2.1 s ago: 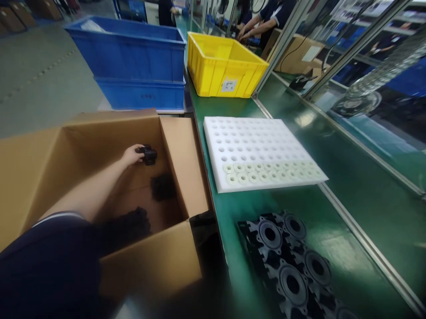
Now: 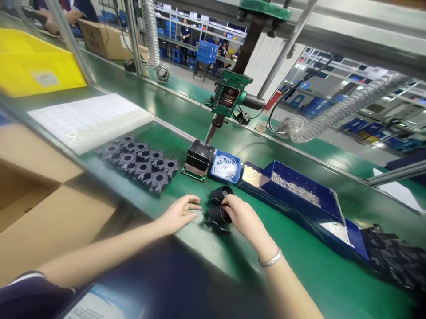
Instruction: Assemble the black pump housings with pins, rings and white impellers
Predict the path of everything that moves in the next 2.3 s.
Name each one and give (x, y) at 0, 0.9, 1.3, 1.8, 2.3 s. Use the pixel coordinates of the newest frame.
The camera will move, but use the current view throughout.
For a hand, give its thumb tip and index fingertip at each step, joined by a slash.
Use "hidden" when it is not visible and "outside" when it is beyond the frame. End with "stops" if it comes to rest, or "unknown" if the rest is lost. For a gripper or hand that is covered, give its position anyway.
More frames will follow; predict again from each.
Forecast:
pair of black pump housings: (220, 207) (188, 200) (186, 195) (176, 188) (175, 182)
left hand: (201, 214)/(201, 201) (182, 201)/(194, 194) (173, 173)/(180, 167) (159, 199)/(174, 171) (160, 198)/(173, 171)
right hand: (226, 206)/(221, 208) (205, 206)/(207, 193) (179, 213)/(186, 188) (168, 201)/(176, 179) (167, 197)/(172, 175)

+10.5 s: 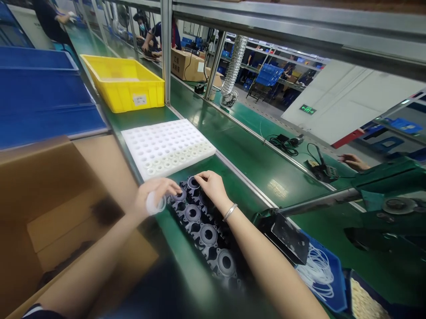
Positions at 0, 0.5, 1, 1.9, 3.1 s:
bunch of white rings: (155, 203) (175, 211) (176, 212) (190, 209) (187, 231)
thin white ring: hidden hidden hidden (196, 206) (208, 196)
left hand: (170, 183)/(177, 195) (190, 195)/(194, 187) (189, 195)/(195, 188) (202, 199)/(206, 194) (199, 215)/(206, 208)
right hand: (196, 177)/(195, 180) (199, 181)/(193, 169) (206, 189)/(199, 179) (198, 209)/(201, 214) (215, 202)/(208, 191)

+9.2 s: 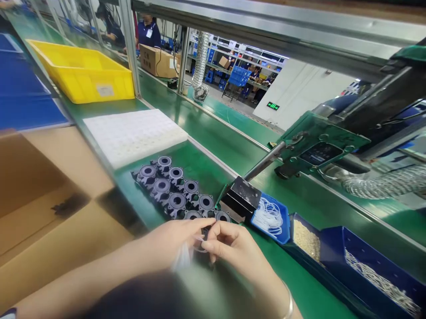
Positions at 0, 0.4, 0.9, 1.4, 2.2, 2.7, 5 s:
bunch of white rings: (184, 253) (164, 223) (166, 218) (171, 220) (188, 215) (184, 221) (187, 238)
thin white ring: (200, 243) (202, 208) (191, 186) stops
thin white ring: hidden hidden hidden hidden (193, 212) (209, 204) (211, 205)
left hand: (203, 245)/(216, 224) (183, 208)/(193, 196) (182, 196)/(190, 191) (184, 199)/(191, 194) (196, 199)/(203, 193) (197, 201)/(204, 193) (208, 224)/(216, 219)
right hand: (204, 244)/(213, 247) (208, 196)/(212, 208) (194, 180)/(197, 186) (199, 186)/(191, 178) (203, 219)/(199, 211) (219, 202)/(218, 208) (219, 216)/(213, 206)

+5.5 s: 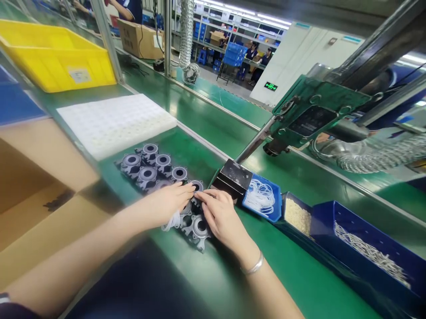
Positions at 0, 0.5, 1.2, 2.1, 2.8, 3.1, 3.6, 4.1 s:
bunch of white rings: (172, 221) (188, 211) (189, 228) (186, 239) (188, 242) (189, 243) (183, 213) (134, 209)
thin white ring: hidden (194, 208) (203, 218) (214, 204) (215, 203) (216, 203) hidden hidden
thin white ring: hidden hidden hidden hidden hidden hidden (189, 210) (152, 194)
left hand: (185, 202)/(197, 196) (200, 190)/(205, 186) (204, 216)/(216, 207) (205, 221)/(215, 213) (206, 223)/(213, 213) (206, 222)/(214, 213) (196, 196)/(203, 188) (154, 195)/(170, 182)
right hand: (204, 206)/(195, 194) (200, 218)/(195, 214) (211, 213)/(216, 220) (221, 197)/(221, 198) (232, 214)/(223, 200) (228, 228)/(217, 212) (191, 217)/(190, 212) (152, 186)/(163, 194)

